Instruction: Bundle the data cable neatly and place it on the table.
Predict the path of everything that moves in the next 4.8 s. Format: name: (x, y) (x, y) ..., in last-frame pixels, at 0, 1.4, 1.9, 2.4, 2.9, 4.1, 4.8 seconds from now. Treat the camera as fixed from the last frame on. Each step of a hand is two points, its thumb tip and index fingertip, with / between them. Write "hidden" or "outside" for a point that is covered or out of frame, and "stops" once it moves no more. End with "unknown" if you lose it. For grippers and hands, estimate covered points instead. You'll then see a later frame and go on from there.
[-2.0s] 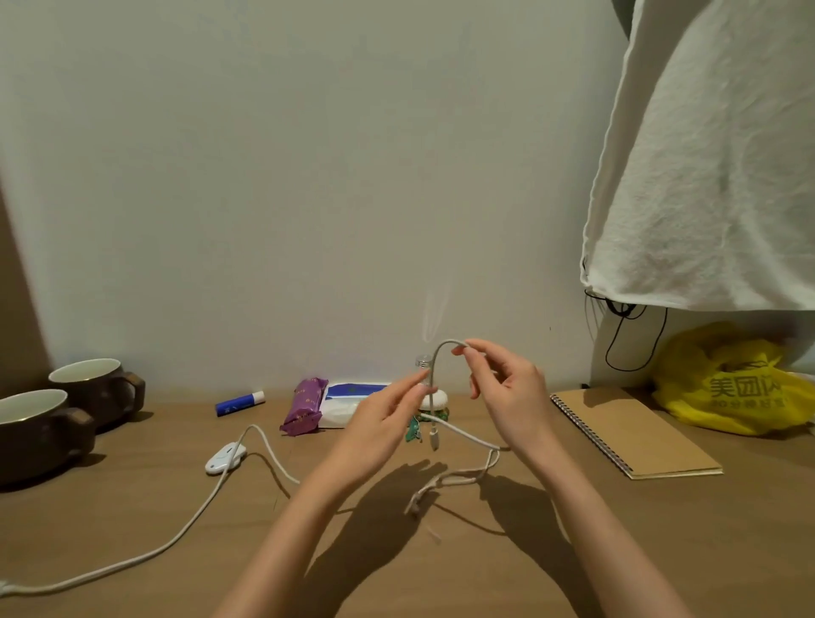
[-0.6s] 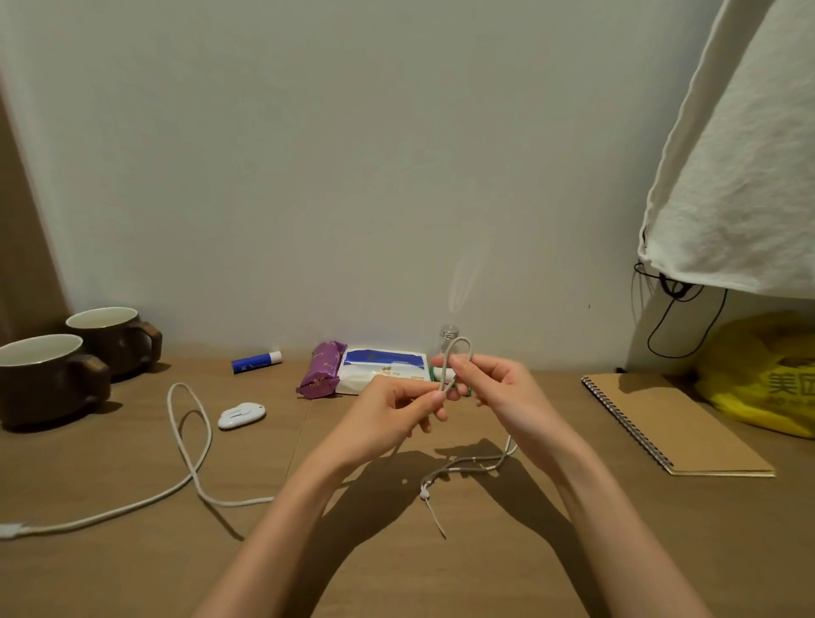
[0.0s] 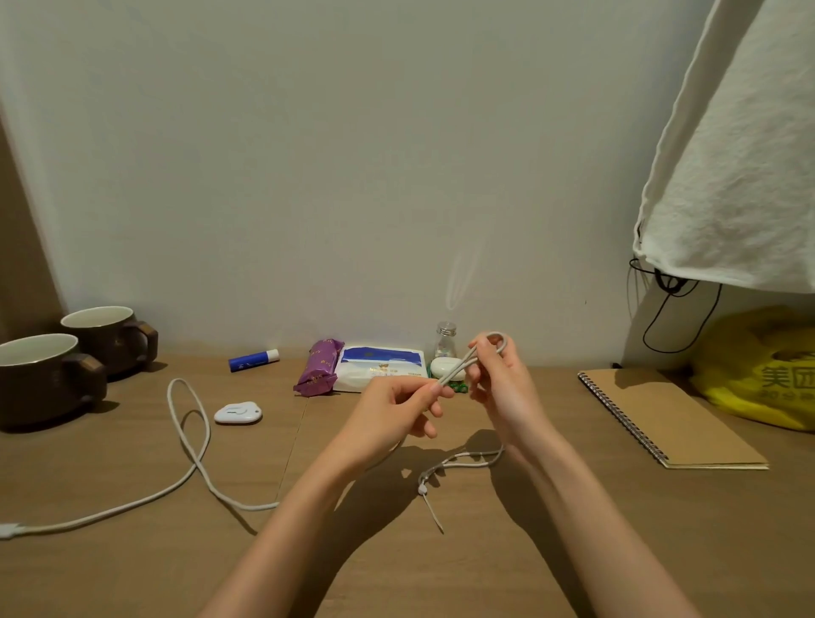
white data cable: (450, 376) (434, 401) (425, 394) (422, 388) (432, 407) (434, 356) (446, 371)
left hand: (439, 382)/(456, 390) (432, 398)/(436, 407) (422, 390)/(417, 379) (402, 390)/(420, 347) (407, 413)/(440, 380) (425, 382)/(427, 380) (442, 412)/(452, 399)
right hand: (477, 337)/(466, 347) (451, 375)/(437, 380) (429, 394)/(413, 403) (439, 390)/(418, 405) (443, 401)/(428, 424) (462, 365)/(448, 362) (446, 374)/(433, 381)

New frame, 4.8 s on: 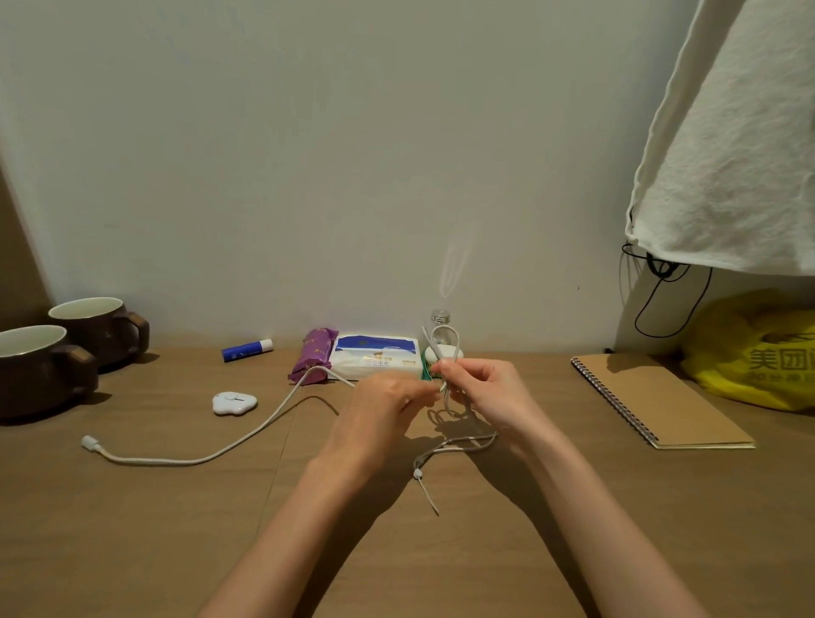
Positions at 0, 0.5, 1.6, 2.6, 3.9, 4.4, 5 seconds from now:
white data cable: (439, 357) (421, 359) (492, 410) (422, 374) (424, 398) (423, 383) (472, 357)
left hand: (436, 397)/(446, 384) (406, 336)/(429, 334) (455, 416)/(455, 439) (416, 370)/(414, 366) (405, 374)/(417, 350) (407, 362)/(417, 344) (431, 375)/(434, 353)
right hand: (440, 360)/(427, 367) (424, 363)/(410, 378) (495, 328)/(484, 339) (423, 372)/(408, 385) (418, 409)/(396, 414) (417, 383)/(412, 402) (466, 341)/(448, 349)

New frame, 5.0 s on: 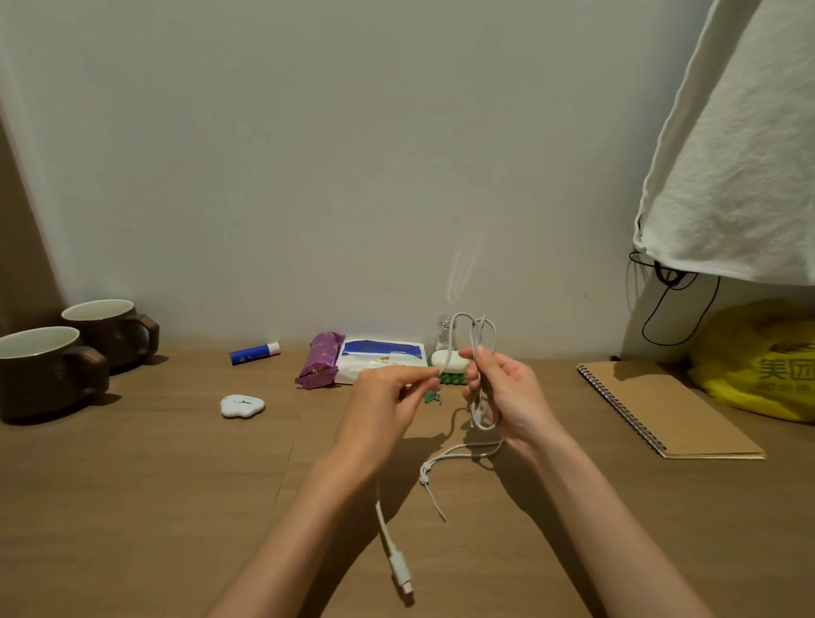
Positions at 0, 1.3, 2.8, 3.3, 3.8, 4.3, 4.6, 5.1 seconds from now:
white data cable: (480, 363) (539, 380) (437, 381) (457, 404) (449, 420) (435, 404) (435, 405) (445, 416)
left hand: (439, 381)/(441, 359) (460, 427)/(472, 443) (429, 384)/(430, 372) (430, 433)/(465, 371) (437, 444)/(455, 404) (416, 414)/(427, 402) (432, 417)/(437, 411) (452, 422)/(451, 431)
right hand: (474, 347)/(456, 355) (548, 331)/(535, 338) (437, 379)/(427, 399) (452, 401)/(457, 424) (447, 417)/(452, 442) (444, 403)/(445, 405) (448, 400)/(454, 405) (447, 413)/(449, 416)

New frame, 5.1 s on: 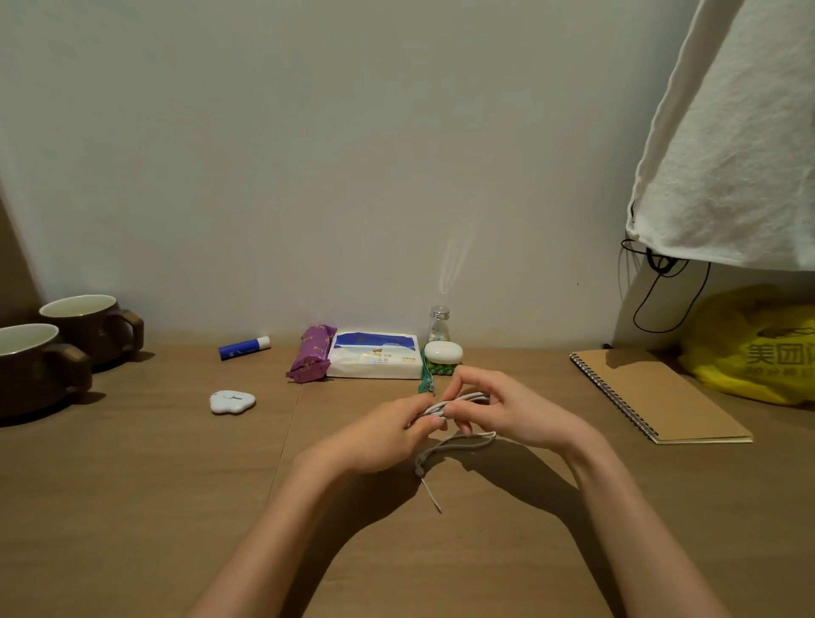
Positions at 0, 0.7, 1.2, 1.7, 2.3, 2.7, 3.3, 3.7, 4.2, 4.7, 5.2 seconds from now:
white data cable: (439, 408) (381, 353) (387, 343) (449, 389) (423, 376) (369, 344) (372, 347) (340, 346) (356, 347) (395, 353) (385, 353)
thin white knotted cord: (438, 447) (429, 454) (478, 362) (508, 330) (447, 354) (415, 362) (424, 349) (414, 349) (425, 344) (408, 355) (396, 360)
left hand: (446, 413)/(445, 423) (371, 360)/(376, 383) (383, 349)/(395, 372) (442, 399)/(438, 423) (428, 382)/(434, 406) (375, 347)/(387, 360) (371, 353)/(384, 372) (346, 354)/(361, 366) (369, 355)/(375, 364) (423, 352)/(430, 365) (409, 350)/(414, 363)
right hand: (441, 405)/(443, 408) (430, 448)/(420, 435) (476, 346)/(467, 350) (499, 338)/(499, 344) (446, 356)/(442, 366) (450, 370)/(450, 371) (463, 337)/(447, 340) (469, 338)/(470, 346) (468, 340)/(466, 335) (434, 359)/(435, 351) (438, 355)/(433, 352)

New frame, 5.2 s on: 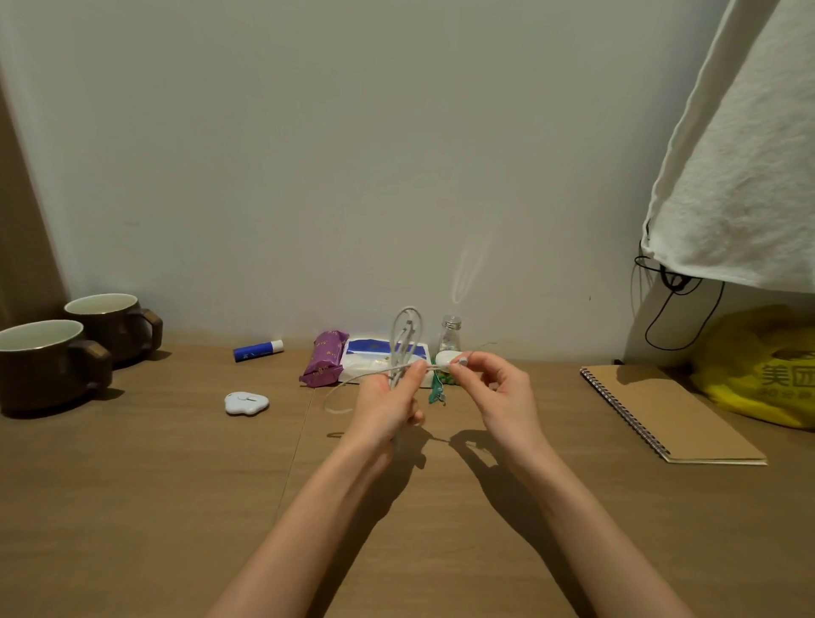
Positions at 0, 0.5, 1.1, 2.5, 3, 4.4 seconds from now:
white data cable: (400, 361) (354, 349) (395, 359) (485, 404) (408, 372) (434, 361)
thin white knotted cord: (414, 368) (424, 368) (420, 389) (471, 408) (413, 385) (434, 374)
left hand: (423, 359)/(428, 372) (364, 346)/(373, 369) (415, 364)/(413, 382) (493, 424)/(495, 435) (405, 381)/(401, 393) (443, 371)/(445, 377)
right hand: (452, 365)/(447, 362) (488, 349)/(488, 357) (432, 387)/(421, 391) (489, 385)/(477, 386) (438, 400)/(429, 399) (449, 380)/(444, 371)

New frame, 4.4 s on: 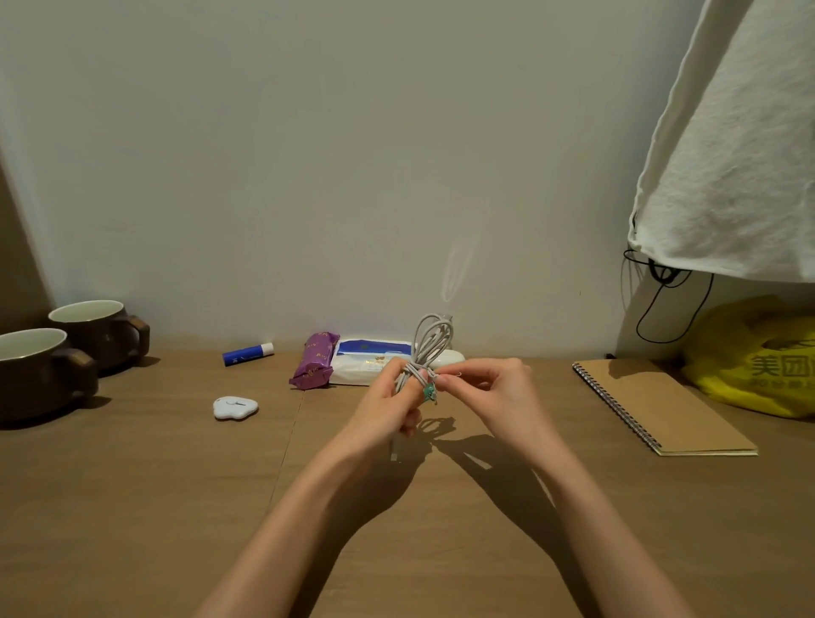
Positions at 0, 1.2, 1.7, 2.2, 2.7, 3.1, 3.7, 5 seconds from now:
white data cable: (422, 361) (420, 357) (429, 361) (426, 364) (421, 359) (405, 353) (416, 353) (404, 383)
thin white knotted cord: (422, 373) (424, 365) (432, 364) (426, 369) (425, 364) (414, 360) (417, 365) (408, 384)
left hand: (431, 370)/(433, 376) (427, 363)/(448, 378) (423, 350)/(452, 368) (421, 359)/(443, 384) (419, 360)/(440, 378) (393, 347)/(402, 363) (408, 356)/(401, 367) (397, 381)/(400, 381)
right hand: (437, 379)/(432, 370) (438, 371)/(432, 357) (438, 361)/(444, 358) (433, 380)/(435, 360) (442, 372)/(436, 361) (433, 367)/(424, 360) (428, 371)/(416, 369) (438, 418)/(415, 354)

